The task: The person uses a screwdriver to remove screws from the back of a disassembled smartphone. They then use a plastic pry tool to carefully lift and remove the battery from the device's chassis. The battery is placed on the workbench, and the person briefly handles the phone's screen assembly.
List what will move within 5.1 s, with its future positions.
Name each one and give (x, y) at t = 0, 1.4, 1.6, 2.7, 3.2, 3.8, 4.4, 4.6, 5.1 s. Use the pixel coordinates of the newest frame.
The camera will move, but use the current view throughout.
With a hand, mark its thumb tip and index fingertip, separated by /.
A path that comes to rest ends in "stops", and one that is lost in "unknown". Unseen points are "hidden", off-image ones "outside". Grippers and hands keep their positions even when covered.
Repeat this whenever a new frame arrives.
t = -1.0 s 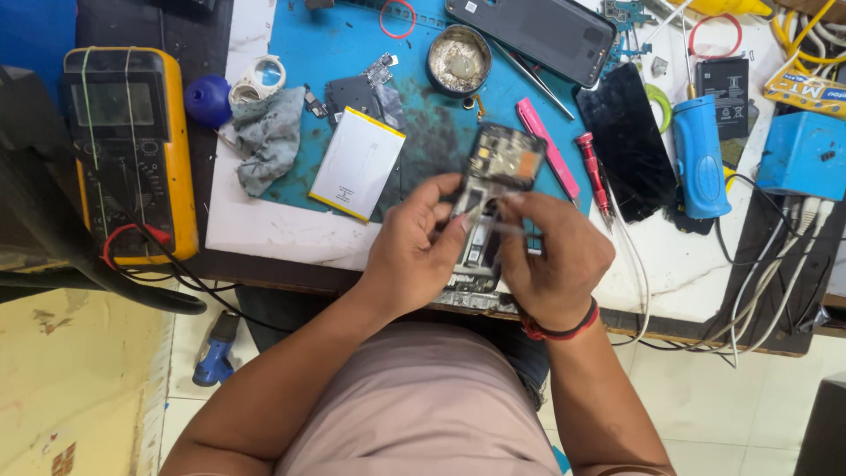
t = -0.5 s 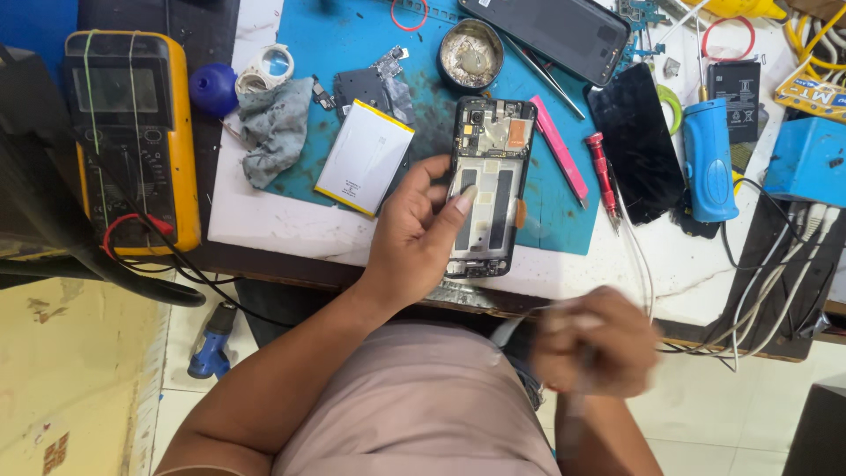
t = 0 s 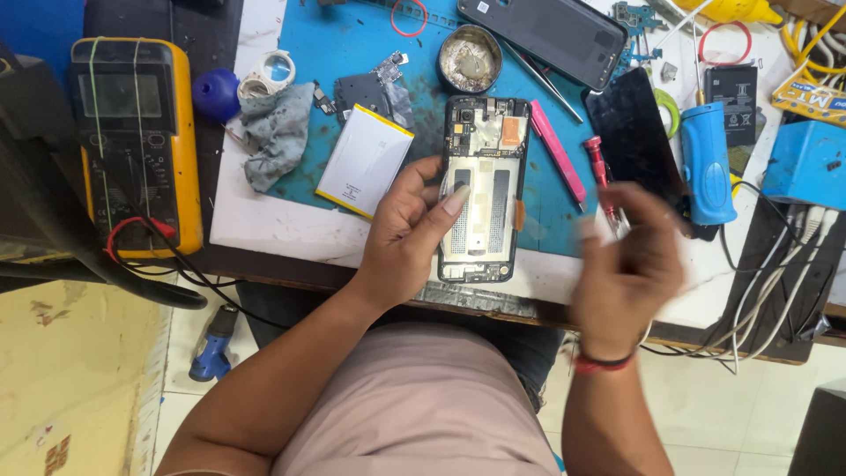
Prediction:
open smartphone chassis: (482, 189) (489, 192) (487, 197) (523, 176) stops
silver-backed phone screen assembly: (634, 138) (634, 138) (634, 138) (636, 134) (680, 123) (438, 207) (444, 209) (449, 216) (459, 214)
orange and black flex cable: hidden (679, 159) (679, 159) (679, 159) (679, 159) (653, 207) (578, 235) (493, 260) (481, 257)
thin metal pry tool: hidden hidden (548, 234) (653, 134) (729, 140) (646, 224) (560, 311) (532, 339) (486, 283)
left hand: (458, 200)/(467, 163) (459, 220)/(454, 155) (451, 218)/(446, 152) (452, 222)/(450, 209) (470, 244)/(471, 217) (363, 178)/(471, 147) (393, 163)/(471, 152) (413, 165)/(479, 162) (481, 213)/(489, 167)
right hand: (591, 225)/(623, 195) (505, 241)/(558, 196) (502, 252)/(549, 209) (616, 177)/(673, 133) (681, 165)/(708, 157) (628, 204)/(643, 184) (589, 239)/(595, 234) (509, 283)/(506, 250) (476, 265)/(480, 244)

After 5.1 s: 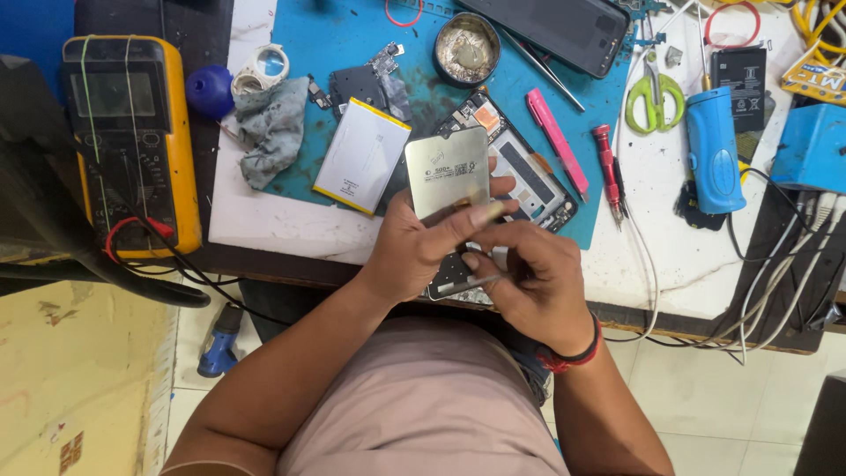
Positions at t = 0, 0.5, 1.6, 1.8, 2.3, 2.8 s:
thin metal pry tool: (486, 279) (516, 274) (507, 273) hidden hidden hidden
left hand: (479, 208)/(487, 160) (463, 191)/(480, 153) stops
right hand: (475, 261)/(480, 239) (512, 265)/(509, 255) (490, 289)/(507, 253) stops

